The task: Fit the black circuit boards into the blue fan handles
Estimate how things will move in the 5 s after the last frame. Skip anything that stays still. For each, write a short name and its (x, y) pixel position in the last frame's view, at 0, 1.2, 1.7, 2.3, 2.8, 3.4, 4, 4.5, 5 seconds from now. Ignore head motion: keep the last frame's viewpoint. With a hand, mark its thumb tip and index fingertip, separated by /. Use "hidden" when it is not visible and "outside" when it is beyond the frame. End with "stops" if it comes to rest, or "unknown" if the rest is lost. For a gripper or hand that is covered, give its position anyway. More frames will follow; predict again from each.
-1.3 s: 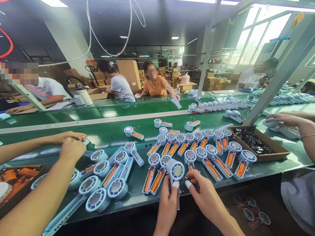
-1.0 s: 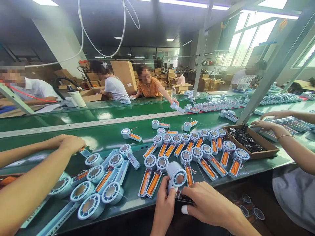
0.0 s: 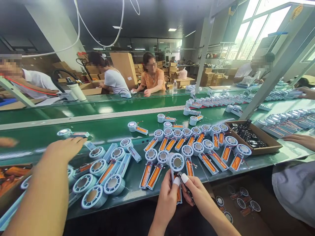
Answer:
blue handheld fan with orange battery: (177, 174) (177, 172) (175, 170) (177, 172) (176, 166) (174, 161) (172, 163) stops
black circuit board: (188, 191) (179, 177) (178, 177) (180, 182) (179, 177) (174, 169) (168, 173) stops
black circuit board: hidden hidden hidden hidden hidden hidden hidden (246, 129) (179, 179)
right hand: (182, 174)/(185, 192) (185, 202)/(177, 176) (183, 193)/(178, 175) (183, 189)/(182, 174) (181, 187)/(179, 170) (190, 177)/(187, 162) (242, 124)/(243, 128) (249, 124)/(242, 127) (196, 170)/(191, 167)

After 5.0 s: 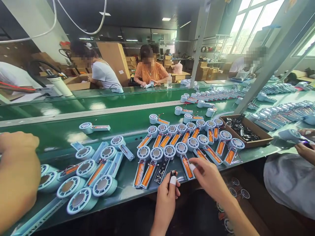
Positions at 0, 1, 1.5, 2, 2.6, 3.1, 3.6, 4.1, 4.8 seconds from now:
blue handheld fan with orange battery: (185, 159) (185, 167) stops
black circuit board: (174, 177) (183, 173) (183, 171) (183, 171) (178, 170) (173, 170) (170, 169) (175, 172) (174, 168)
left hand: (175, 177)/(179, 175) (184, 173)/(186, 171) (182, 172)/(186, 174) (183, 174)/(186, 171) (179, 168)/(184, 169) (178, 164)/(178, 177) (174, 165)/(178, 172) (179, 170)/(180, 179) (178, 168)/(177, 174)
right hand: (191, 166)/(185, 164) (185, 163)/(187, 174) (190, 161)/(187, 165) (191, 167)/(187, 166) (195, 166)/(189, 166) (184, 171)/(175, 168) (183, 171)/(178, 172) (184, 172)/(178, 172) (183, 169)/(181, 174)

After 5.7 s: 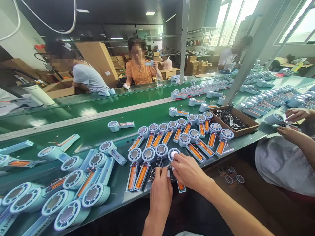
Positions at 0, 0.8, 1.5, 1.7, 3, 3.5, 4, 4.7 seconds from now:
left hand: (165, 175)/(170, 170) (164, 175)/(173, 171) (171, 165)/(170, 174) (170, 165)/(170, 174) (166, 174)/(174, 171) (169, 172)/(175, 175) (166, 171)/(169, 167) (163, 182)/(172, 167)
right hand: (175, 167)/(175, 171) (177, 166)/(177, 171) (176, 166)/(176, 171) (176, 166)/(173, 170) (176, 165)/(174, 169) (175, 165)/(170, 167) (189, 172)/(183, 163) (179, 162)/(174, 160)

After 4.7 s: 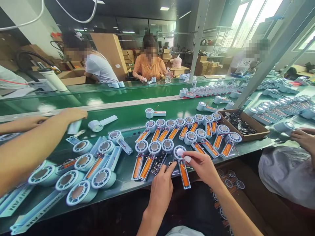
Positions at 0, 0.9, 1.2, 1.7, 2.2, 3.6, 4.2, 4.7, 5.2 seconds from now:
blue handheld fan with orange battery: (183, 164) (183, 164) (182, 164) (183, 163) (183, 164) (183, 164) (182, 162) (182, 165) (176, 171)
black circuit board: (170, 167) (172, 167) (172, 169) (167, 171) (169, 170) (168, 171) (169, 167) (194, 182) (189, 192)
left hand: (167, 174)/(177, 162) (169, 172)/(171, 164) (171, 173)/(176, 164) (171, 170)/(176, 163) (166, 174)/(176, 162) (168, 170)/(174, 163) (174, 166)/(178, 161) (178, 163)/(179, 166) (170, 160)/(178, 170)
right hand: (185, 157)/(180, 155) (181, 163)/(175, 164) (179, 163)/(175, 167) (181, 162)/(176, 162) (189, 166)/(184, 166) (178, 163)/(172, 163) (177, 161)/(173, 163) (182, 166)/(180, 167) (182, 171)/(180, 170)

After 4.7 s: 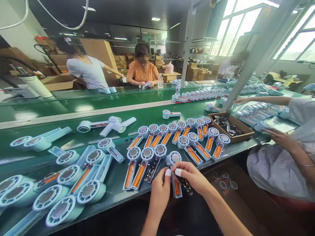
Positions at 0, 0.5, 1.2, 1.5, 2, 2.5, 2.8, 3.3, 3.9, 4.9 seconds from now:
blue handheld fan with orange battery: (175, 170) (170, 177) (169, 174) (169, 175) (171, 176) (173, 174) (171, 173) (171, 169) (174, 169) (176, 157)
black circuit board: (187, 186) (182, 197) (184, 174) (174, 193) (181, 193) (184, 187) (179, 183) (180, 181) (178, 183) (180, 166)
left hand: (172, 168)/(173, 171) (163, 165)/(172, 176) (170, 176)/(166, 171) (168, 175)/(166, 172) (172, 176)/(168, 172) (178, 181)/(172, 171) (170, 176)/(169, 170) (174, 175)/(168, 166) (173, 170)/(174, 168) (159, 177)/(160, 166)
right hand: (175, 171)/(173, 173) (175, 176)/(173, 175) (179, 177)/(178, 165) (177, 190)/(181, 201) (172, 197)/(179, 207) (180, 174)/(183, 192) (175, 189)/(174, 178) (182, 187)/(177, 167) (178, 196)/(177, 168) (182, 174)/(177, 163)

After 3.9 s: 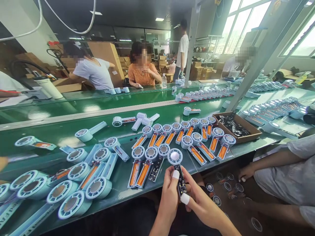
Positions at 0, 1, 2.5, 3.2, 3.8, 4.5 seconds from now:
black circuit board: (157, 169) (161, 167) (163, 168) (163, 168) (163, 168) (170, 168)
blue handheld fan with orange battery: (177, 168) (179, 157) stops
black circuit board: (181, 183) (183, 166) (183, 168) (183, 168) (183, 168) (180, 163)
left hand: (176, 169)/(177, 167) (162, 176)/(163, 166) (162, 173)/(163, 161) (162, 173)/(163, 161) (162, 173)/(163, 162) (160, 176)/(164, 162)
right hand: (181, 196)/(180, 168) (185, 173)/(180, 163) (181, 169)/(178, 160) (183, 176)/(180, 164) (182, 177)/(180, 164) (171, 175)/(174, 160)

